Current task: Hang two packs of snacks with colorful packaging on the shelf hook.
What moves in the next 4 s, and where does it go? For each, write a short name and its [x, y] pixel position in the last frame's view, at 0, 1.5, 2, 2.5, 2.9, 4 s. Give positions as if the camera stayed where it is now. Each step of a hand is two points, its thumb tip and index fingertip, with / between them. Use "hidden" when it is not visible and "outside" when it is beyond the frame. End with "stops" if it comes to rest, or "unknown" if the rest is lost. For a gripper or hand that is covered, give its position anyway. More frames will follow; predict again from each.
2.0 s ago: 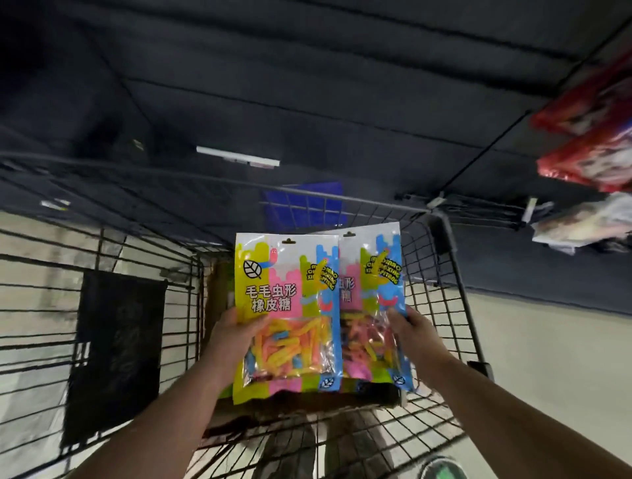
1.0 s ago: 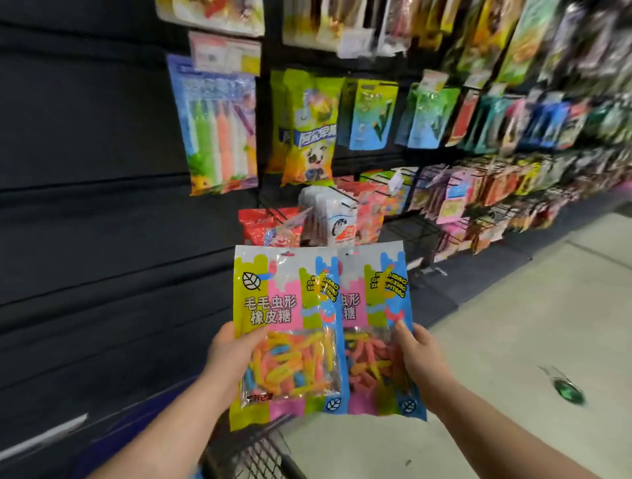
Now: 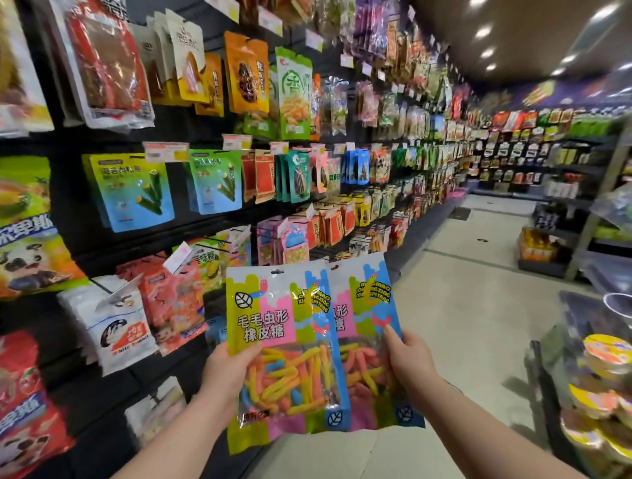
colorful gummy worm pack: [285, 353] [332, 281] [311, 274] [291, 278] stops
colorful gummy worm pack: [371, 342] [368, 266] [346, 259] [319, 261] [310, 258] [300, 262]
left hand: [262, 343]/[261, 340] [323, 278]/[315, 282] [302, 274]/[297, 276] [281, 279]/[276, 281] [283, 283]/[278, 285] [282, 287]/[276, 290]
right hand: [384, 323]/[374, 338] [368, 255]/[373, 270] [348, 247]/[349, 260] [324, 251]/[327, 259] [315, 251]/[317, 257] [305, 253]/[310, 260]

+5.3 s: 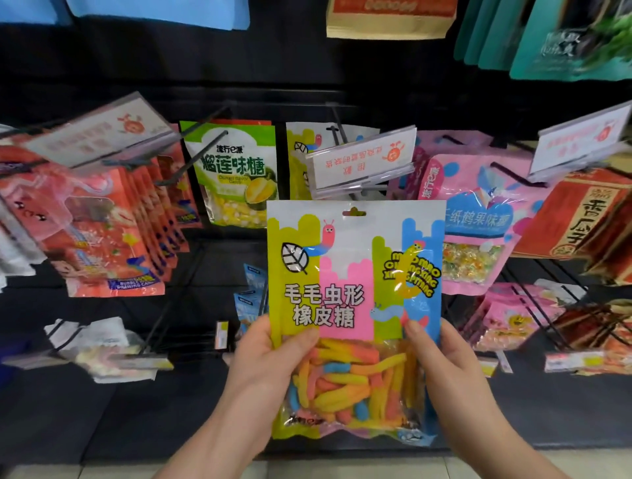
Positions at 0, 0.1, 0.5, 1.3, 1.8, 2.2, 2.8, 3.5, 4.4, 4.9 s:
colorful gummy worm pack: [354, 318] [358, 314] [353, 300] [341, 236] [340, 226] [352, 223] [352, 223] hidden hidden hidden
left hand: [314, 332]/[313, 314] [319, 324]/[314, 308] [316, 304]/[310, 294] [317, 245]/[304, 242] [318, 247]/[293, 239] [328, 284]/[300, 224] [177, 440]/[100, 336] unknown
right hand: [408, 323]/[387, 307] [411, 316]/[391, 303] [401, 293]/[386, 292] [375, 237]/[377, 250] [374, 245]/[387, 236] [376, 284]/[379, 233] [243, 403]/[225, 303] unknown

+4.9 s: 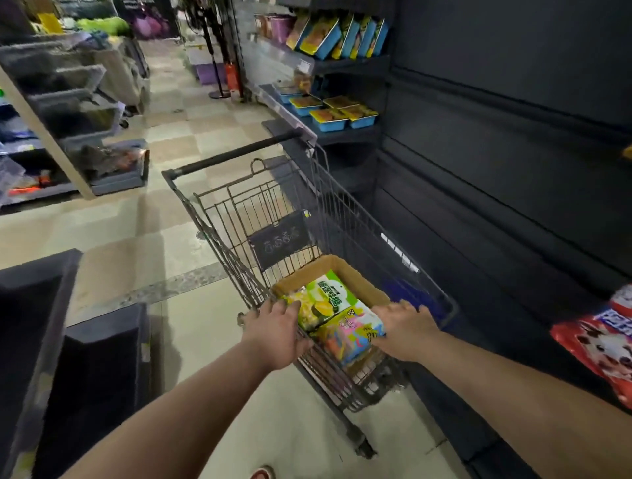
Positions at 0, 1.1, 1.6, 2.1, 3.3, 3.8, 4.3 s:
colorful gummy worm pack: [348, 334] [348, 334] [348, 334] [348, 334] [378, 320] [387, 347] [387, 344]
left hand: [312, 337]/[295, 296] [314, 275]/[316, 256] [325, 281]/[330, 268] [325, 301]/[331, 290] [337, 321]/[338, 317] [342, 331]/[342, 329] [343, 328]/[342, 330]
right hand: [368, 334]/[372, 307] [348, 299]/[364, 293] [351, 307]/[368, 304] [348, 327]/[369, 338] [379, 323]/[375, 324] [392, 348]/[388, 354] [393, 346]/[388, 348]

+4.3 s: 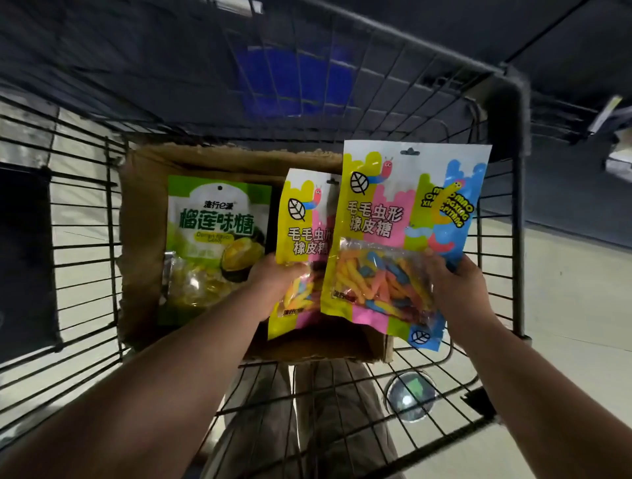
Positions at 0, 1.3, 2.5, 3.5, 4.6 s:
colorful gummy worm pack: [403, 241] hidden hidden hidden outside
colorful gummy worm pack: [308, 253] hidden hidden hidden outside

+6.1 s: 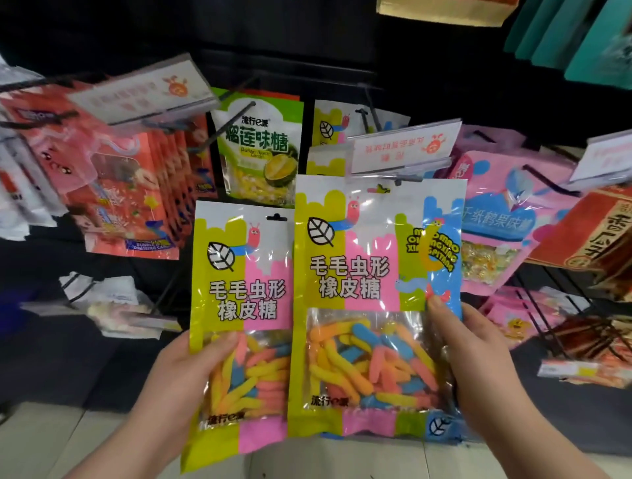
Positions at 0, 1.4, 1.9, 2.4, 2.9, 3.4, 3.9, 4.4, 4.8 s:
colorful gummy worm pack: [376, 306] [360, 244] [403, 180] [403, 180] [403, 180] hidden hidden hidden hidden
colorful gummy worm pack: [247, 331] [229, 333] [283, 323] [364, 315] [369, 300] [363, 247] [357, 217] stops
left hand: [240, 335]/[249, 326] [202, 343]/[210, 333] [254, 335]/[261, 326] [318, 325]/[321, 314] [328, 302]/[330, 294] [336, 250]/[323, 242] [333, 215]/[311, 208] [334, 227]/[304, 212] [332, 269]/[312, 212]
right hand: [427, 294]/[410, 302] [399, 224]/[410, 231] [371, 283]/[379, 267] [416, 320]/[415, 313] [424, 293]/[423, 290] [403, 241]/[401, 251] [391, 210]/[391, 222] [388, 228]/[397, 227] [383, 279]/[386, 228]

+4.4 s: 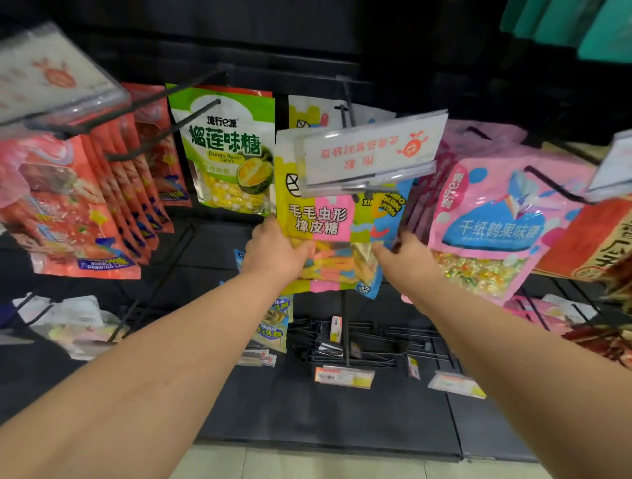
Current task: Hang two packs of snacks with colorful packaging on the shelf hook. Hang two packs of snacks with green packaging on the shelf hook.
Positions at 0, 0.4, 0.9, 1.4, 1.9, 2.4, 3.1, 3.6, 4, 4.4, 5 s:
left hand: [312, 239]/[279, 222] [305, 293]/[281, 225] [189, 396]/[127, 289] unknown
right hand: [373, 240]/[384, 237] [364, 303]/[368, 242] [290, 372]/[271, 285] unknown

